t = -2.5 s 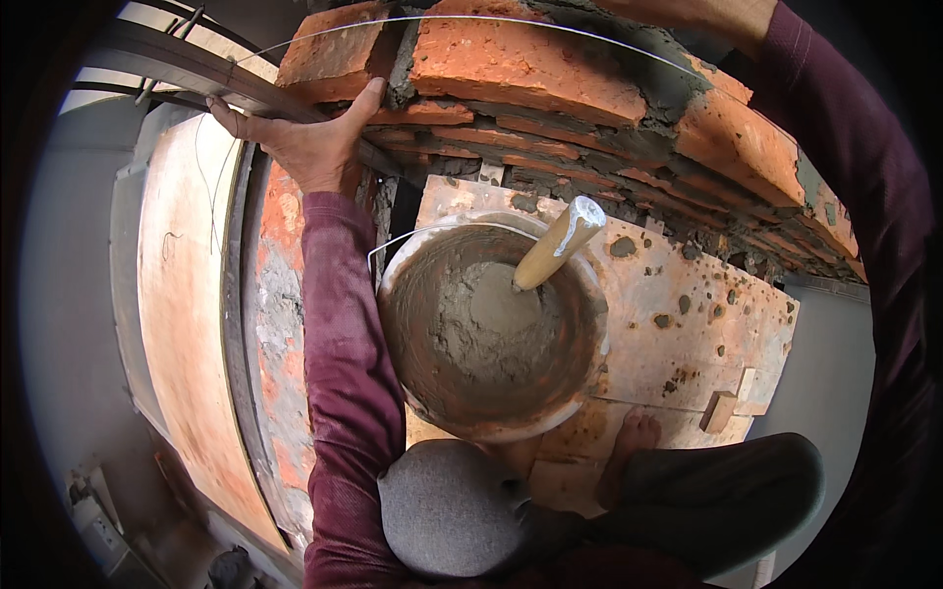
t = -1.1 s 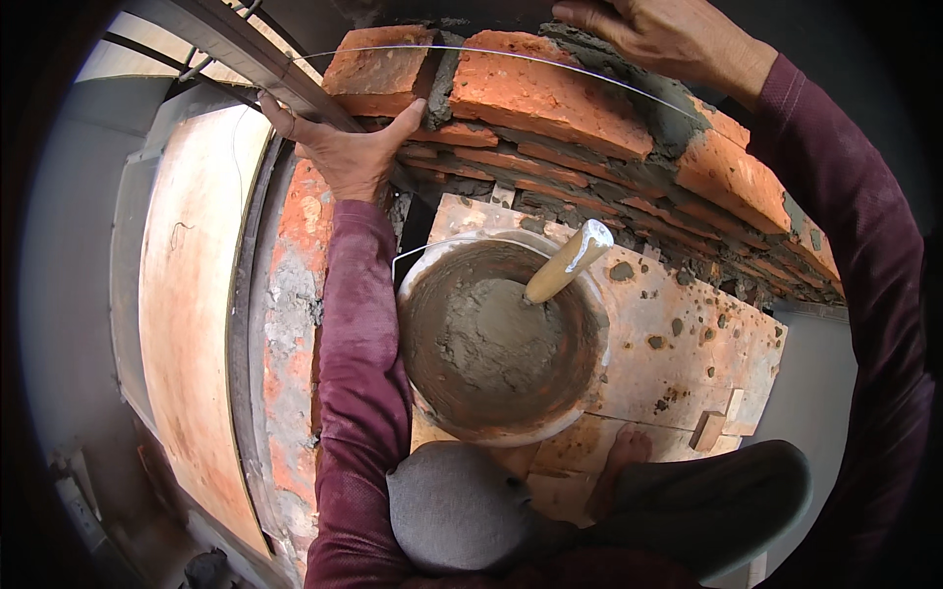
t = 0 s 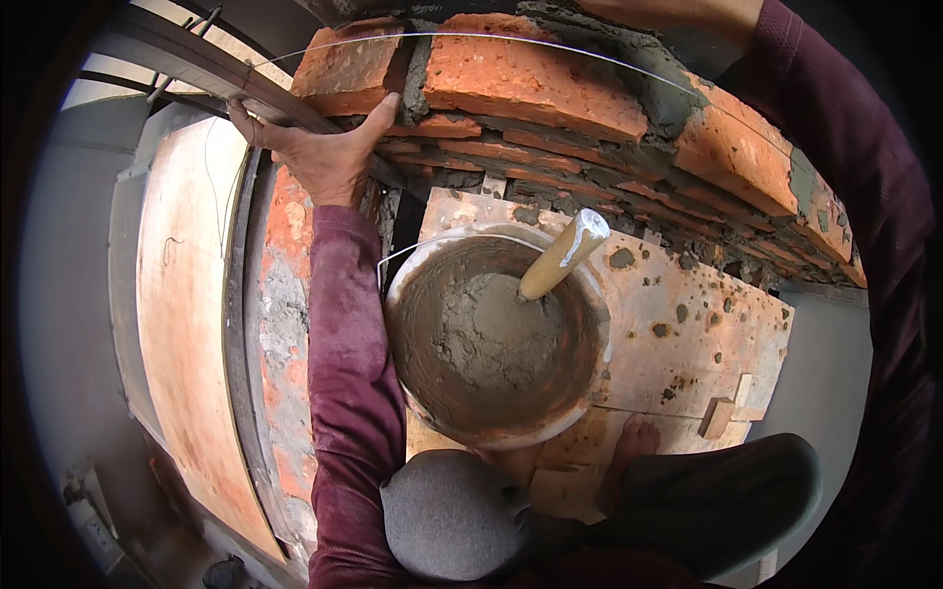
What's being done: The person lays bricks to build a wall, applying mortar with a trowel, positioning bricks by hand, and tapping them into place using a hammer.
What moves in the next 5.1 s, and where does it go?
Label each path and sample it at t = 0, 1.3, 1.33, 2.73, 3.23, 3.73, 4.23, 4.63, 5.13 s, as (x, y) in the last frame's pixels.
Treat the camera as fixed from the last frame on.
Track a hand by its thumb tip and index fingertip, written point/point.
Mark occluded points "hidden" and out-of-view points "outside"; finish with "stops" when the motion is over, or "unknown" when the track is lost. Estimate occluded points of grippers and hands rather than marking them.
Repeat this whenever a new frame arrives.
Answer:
brick hammer with dark handle: hidden (595, 8) (586, 7) (384, 10) (380, 0) (726, 305) (661, 366) (661, 389) (661, 389)
trowel with wooden handle: (542, 275) (542, 275) (542, 275) (542, 275) (542, 275) (542, 275) (542, 275) (530, 313) (612, 329)
white mortar bucket: (497, 334) (497, 334) (497, 334) (497, 334) (497, 334) (497, 334) (502, 341) (500, 375) (481, 377)
left hand: (396, 101)/(235, 100) (486, 92)/(468, 68) (483, 99)/(465, 73) (383, 94)/(361, 68) (382, 89)/(359, 64) (348, 314)/(351, 284) (411, 349)/(398, 303) (421, 391)/(406, 331) (403, 368)/(399, 321)
right hand: outside (734, 57)/(687, 13) (728, 50)/(680, 8) outside outside (777, 377)/(775, 350) (679, 397)/(686, 392) (586, 282)/(543, 250) (713, 363)/(720, 337)

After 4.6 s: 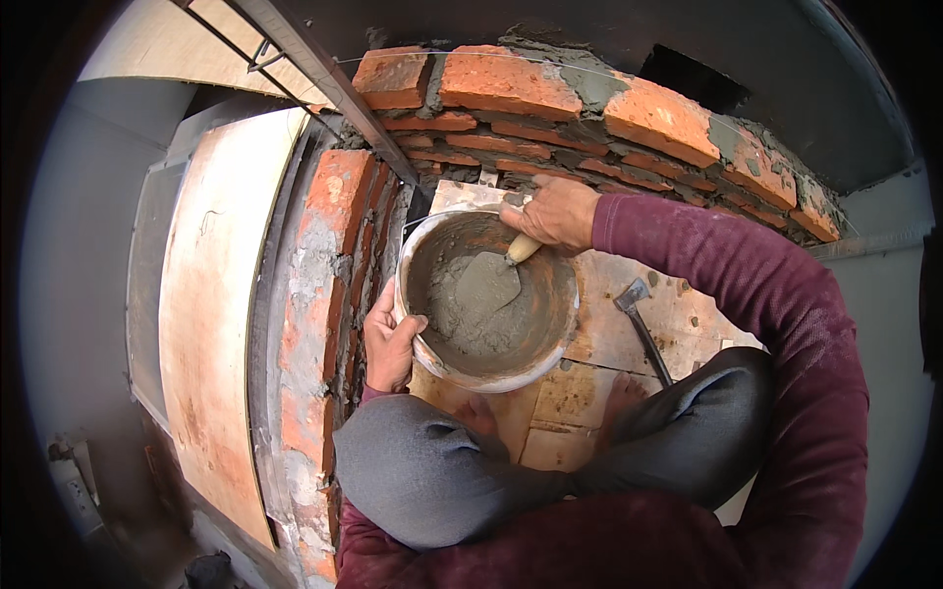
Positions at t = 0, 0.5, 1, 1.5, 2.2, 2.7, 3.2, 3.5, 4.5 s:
trowel with wooden handle: (511, 258) (569, 247) (485, 148) (631, 204) (553, 301) (538, 336) (550, 212) outside (406, 7)
white mortar bucket: (488, 297) (473, 302) (469, 305) (481, 293) (495, 298) (507, 302) (461, 303) (470, 297) (459, 298)
left hand: (423, 320)/(413, 273) (410, 298)/(408, 267) (403, 315)/(398, 282) (416, 260)/(424, 237) (431, 261)/(435, 235) (456, 266)/(455, 235) (382, 295)/(388, 276) (388, 293)/(390, 274) (389, 289)/(393, 268)
right hand: (555, 236)/(519, 209) (659, 269)/(658, 245) (518, 190)/(520, 161) (680, 258)/(680, 231) (586, 340)/(586, 319) (557, 359)/(557, 347) (645, 240)/(628, 259) (514, 23)/(531, 13) (459, 15)/(485, 15)

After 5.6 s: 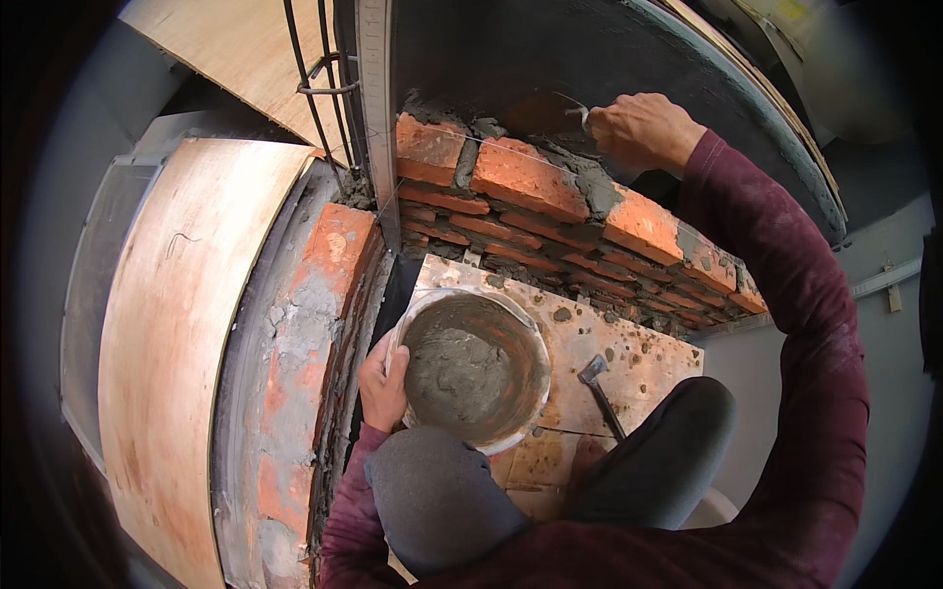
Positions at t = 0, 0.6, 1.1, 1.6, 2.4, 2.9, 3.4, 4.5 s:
trowel with wooden handle: (566, 116) (597, 335) (542, 399) (597, 365) (573, 131) (567, 118) (560, 115) (562, 106)
white mortar bucket: (469, 370) (507, 362) (524, 370) (483, 364) (471, 365) (466, 366) (469, 360) (467, 358)
left hand: (402, 346)/(402, 327) (471, 305)/(463, 288) (479, 321)/(471, 300) (401, 336)/(399, 323) (388, 344)/(388, 331) (388, 344)/(388, 330) (389, 337)/(388, 323) (395, 334)/(397, 319)
right hand: (607, 127)/(614, 126) (643, 351)/(645, 330) (560, 423)/(556, 406) (635, 372)/(624, 384) (602, 150)/(613, 147) (600, 156)/(613, 151) (603, 148)/(616, 142) (598, 141)/(612, 135)

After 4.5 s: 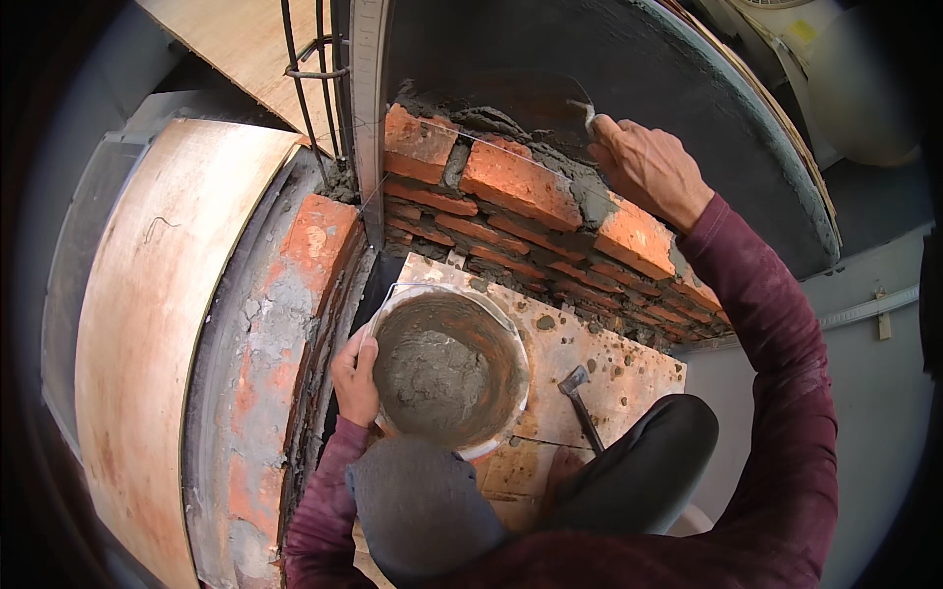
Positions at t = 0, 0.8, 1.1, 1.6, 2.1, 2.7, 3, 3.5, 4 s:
trowel with wooden handle: (560, 109) (612, 170) (556, 111) (568, 103) (528, 370) (527, 412) (565, 362) (564, 129) (504, 198)
white mortar bucket: (445, 370) (461, 364) (460, 366) (469, 365) (489, 381) (486, 375) (438, 383) (451, 377) (451, 377)
left hand: (371, 340)/(375, 324) (382, 327)/(386, 314) (388, 329)/(391, 313) (411, 321)/(410, 306) (458, 338)/(453, 309) (435, 335)/(431, 312) (359, 361)/(362, 342) (397, 213)/(430, 215) (398, 207)/(432, 207)
right hand: (596, 147)/(610, 142) (643, 172)/(658, 173) (590, 137)/(609, 135) (610, 137)/(617, 120) (561, 387)/(565, 375) (560, 427)/(566, 430) (610, 372)/(607, 383) (607, 164)/(619, 161) (545, 230)/(555, 231)

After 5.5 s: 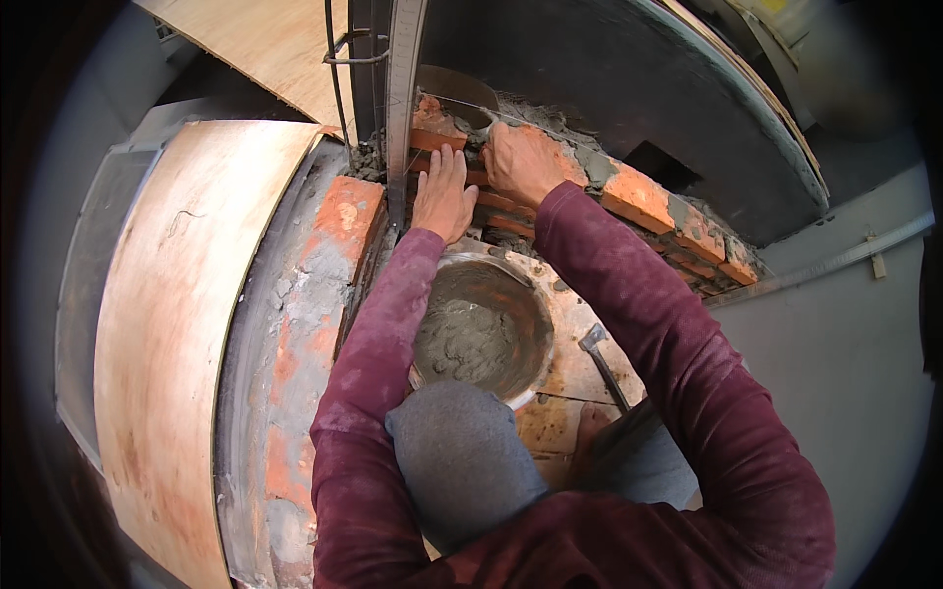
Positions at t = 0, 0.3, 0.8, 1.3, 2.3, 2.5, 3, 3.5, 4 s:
trowel with wooden handle: (471, 106) (467, 111) (540, 154) (563, 297) (550, 347) (541, 285) (565, 331) (545, 373) (573, 354)
white mortar bucket: (477, 330) (477, 330) (477, 330) (497, 332) (515, 332) (524, 332) (539, 334) (535, 336) (487, 331)
left hand: (471, 188)/(457, 151) (467, 191)/(456, 154) (430, 248)/(413, 219) (456, 291)/(450, 281) (499, 291)/(501, 263) (518, 280)/(516, 257) (539, 291)/(538, 267) (536, 291)/(527, 267) (432, 294)/(424, 279)
right hand: (494, 150)/(504, 145) (486, 151)/(497, 143) (553, 168)/(552, 173) (606, 316)/(608, 301) (586, 360)/(582, 344) (562, 314)/(562, 301) (590, 359)/(588, 355) (573, 390)/(562, 381) (614, 369)/(606, 368)

